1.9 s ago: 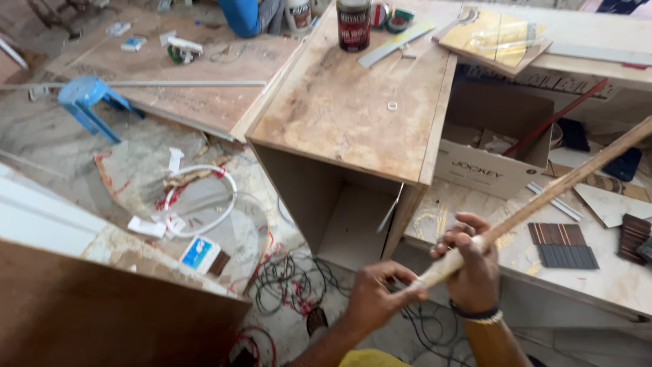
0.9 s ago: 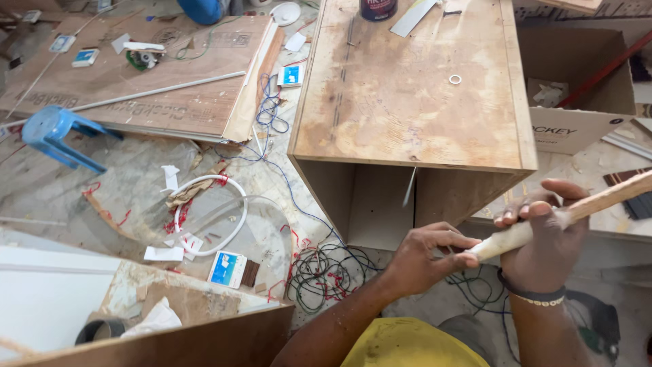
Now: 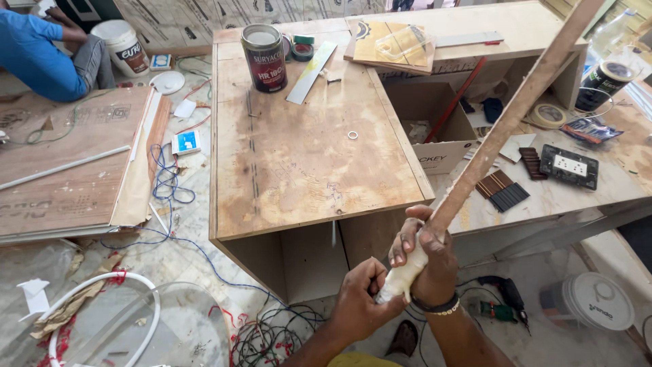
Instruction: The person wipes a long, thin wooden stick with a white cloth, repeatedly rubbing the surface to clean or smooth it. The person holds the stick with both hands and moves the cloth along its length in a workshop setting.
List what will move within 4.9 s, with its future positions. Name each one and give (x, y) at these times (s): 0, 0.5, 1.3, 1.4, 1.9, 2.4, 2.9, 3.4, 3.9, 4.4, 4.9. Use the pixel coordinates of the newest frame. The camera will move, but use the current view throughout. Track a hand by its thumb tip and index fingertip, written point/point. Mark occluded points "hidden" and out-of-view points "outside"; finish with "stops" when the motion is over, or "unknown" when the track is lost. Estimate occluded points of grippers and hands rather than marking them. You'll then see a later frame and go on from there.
long thin wooden stick: (494, 143) (533, 184) (507, 180) (503, 182) (498, 148) (389, 147) (373, 137) (390, 119) (357, 123) (275, 139) (347, 140)
white cloth wrap: (403, 273) (421, 268) (402, 221) (388, 235) (388, 247) (375, 254) (365, 241) (375, 241) (373, 236) (378, 256) (379, 276)
left hand: (406, 298)/(380, 287) (414, 294)/(400, 266) (383, 245)/(375, 225) (383, 259)/(368, 239) (389, 266)/(379, 230) (369, 255)/(387, 232) (377, 264)/(373, 246) (386, 257)/(378, 248) (381, 245)/(380, 235) (344, 219)/(361, 222) (372, 232)/(383, 240)
right hand: (427, 236)/(413, 212) (462, 244)/(443, 220) (413, 221)/(401, 198) (399, 235)/(394, 208) (387, 248)/(401, 209) (385, 253)/(389, 231) (374, 243)/(380, 219) (384, 239)/(379, 225) (381, 239)/(380, 234) (383, 241)/(381, 242) (387, 245)/(379, 243)

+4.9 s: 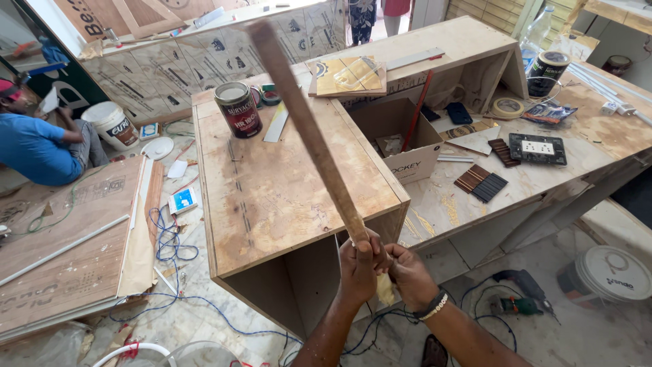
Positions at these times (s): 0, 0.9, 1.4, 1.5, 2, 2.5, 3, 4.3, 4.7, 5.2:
long thin wooden stick: (326, 168) (271, 184) (326, 174) (346, 166) (409, 164) (332, 184) (323, 186) (309, 187) (372, 177) (452, 184)
white cloth wrap: (385, 288) (380, 277) (389, 299) (387, 303) (377, 309) (388, 287) (395, 294) (412, 260) (442, 271) (480, 293)
left hand: (362, 245)/(376, 251) (339, 244)/(356, 243) (372, 252)/(381, 254) (381, 254)/(387, 257) (401, 240)/(403, 252) (359, 229)/(377, 229) (360, 243)/(379, 250) (373, 236)/(393, 230) (392, 207)/(412, 214) (441, 193)/(470, 213)
right hand: (386, 256)/(378, 257) (380, 268)/(367, 267) (393, 272)/(377, 279) (394, 275)/(381, 282) (385, 273)/(378, 271) (391, 270)/(380, 264) (397, 270)/(384, 277) (420, 258)/(411, 264) (450, 276)/(458, 277) (500, 290)/(494, 307)

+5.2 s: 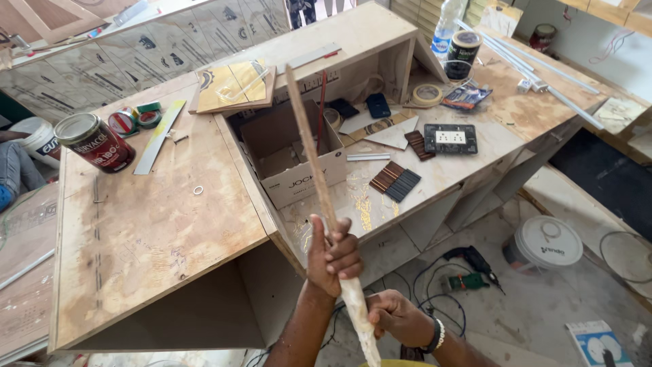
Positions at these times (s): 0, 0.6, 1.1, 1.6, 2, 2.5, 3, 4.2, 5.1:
long thin wooden stick: (326, 204) (334, 201) (346, 208) (372, 205) (379, 204) (372, 195) (320, 196) (300, 204) (297, 210)
white cloth wrap: (359, 316) (391, 307) (387, 310) (401, 283) (420, 276) (422, 275) (375, 285) (353, 302) (355, 297)
left hand: (312, 216)/(335, 238) (355, 238)/(360, 267) (366, 229)/(359, 251) (403, 228)/(404, 250) (419, 222)/(421, 234) (391, 214)/(406, 214) (327, 217)/(344, 220) (304, 218)/(318, 222) (306, 226)/(317, 228)
right hand: (373, 313)/(375, 327) (408, 315)/(397, 328) (375, 303)/(369, 306) (387, 283)/(390, 264) (426, 264)/(412, 254) (418, 275)/(416, 255) (371, 267)/(374, 256) (339, 276)/(347, 268) (354, 279)/(348, 272)

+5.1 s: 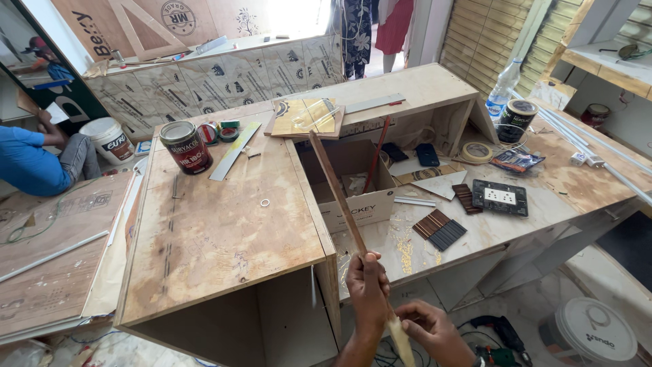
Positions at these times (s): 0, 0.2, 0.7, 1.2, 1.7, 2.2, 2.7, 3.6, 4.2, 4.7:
long thin wooden stick: (357, 240) (353, 245) (348, 248) (347, 235) (418, 241) (558, 322) (364, 212) (291, 250) (408, 238) (541, 348)
white cloth wrap: (401, 342) (405, 341) (406, 338) (404, 331) (403, 365) (402, 346) (400, 324) (399, 302) (403, 317) (405, 327)
left hand: (369, 257)/(378, 261) (357, 258)/(375, 267) (360, 263)/(376, 272) (363, 266)/(382, 275) (420, 293)/(419, 308) (498, 362)/(489, 362) (380, 255)/(393, 267) (357, 261)/(368, 281) (434, 287)/(426, 305) (473, 366)/(480, 354)
right hand: (404, 322)/(395, 313) (407, 322)/(388, 313) (407, 318)/(393, 312) (412, 314)/(392, 320) (413, 327)/(395, 328) (434, 316)/(413, 316) (414, 321)/(390, 328) (404, 303)/(396, 289) (425, 305)/(411, 305) (431, 320)/(412, 331)

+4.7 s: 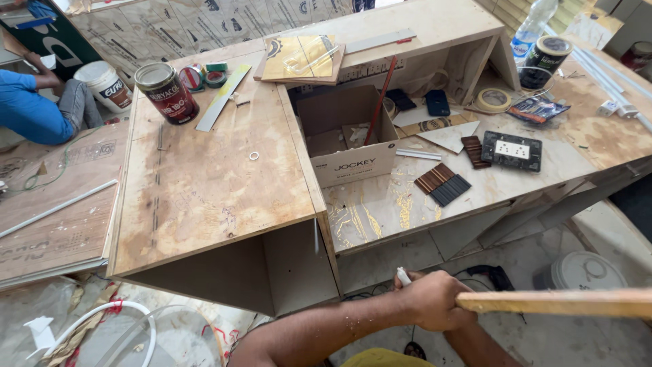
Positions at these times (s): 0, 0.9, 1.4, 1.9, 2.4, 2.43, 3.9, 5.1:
long thin wooden stick: (540, 303) (314, 171) (444, 168) (534, 236) (284, 163) (285, 163) (569, 328) (291, 187)
white cloth wrap: (403, 276) (404, 243) (397, 280) (392, 311) (398, 244) (398, 243) (415, 291) (410, 239)
left hand: (466, 317)/(475, 306) (377, 202)/(385, 217) (435, 237)/(431, 251) (459, 293)/(447, 297) (366, 206)/(368, 222) (366, 207)/(369, 222) (482, 348)/(473, 334) (380, 216)/(387, 224)
right hand: (430, 271)/(410, 280) (408, 237)/(400, 234) (420, 252)/(411, 250) (430, 268)/(402, 268) (404, 250)/(394, 243) (403, 250)/(393, 243) (447, 301)/(441, 280) (417, 250)/(422, 236)

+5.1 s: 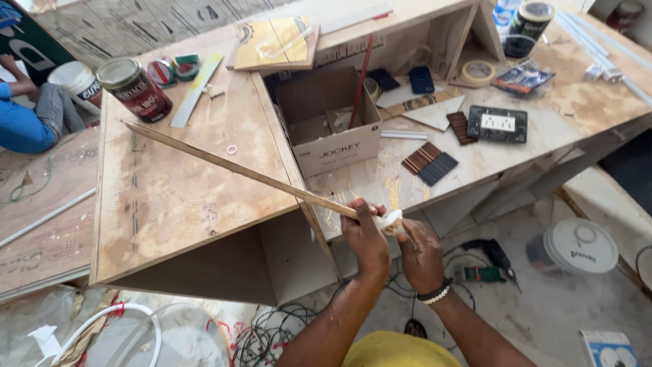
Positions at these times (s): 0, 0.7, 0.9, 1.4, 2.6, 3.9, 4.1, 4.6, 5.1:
long thin wooden stick: (265, 179) (429, 203) (426, 194) (419, 171) (425, 205) (318, 162) (332, 172) (307, 163) (320, 133)
left hand: (357, 201)/(365, 209) (422, 206)/(417, 210) (406, 202)/(401, 206) (410, 204)/(405, 209) (412, 214)/(405, 206) (342, 193)/(340, 211) (352, 203)/(346, 211) (341, 216)/(337, 229) (342, 227)/(335, 238)
right hand: (397, 232)/(401, 218) (338, 232)/(330, 235) (320, 232)/(312, 233) (383, 230)/(373, 223) unknown

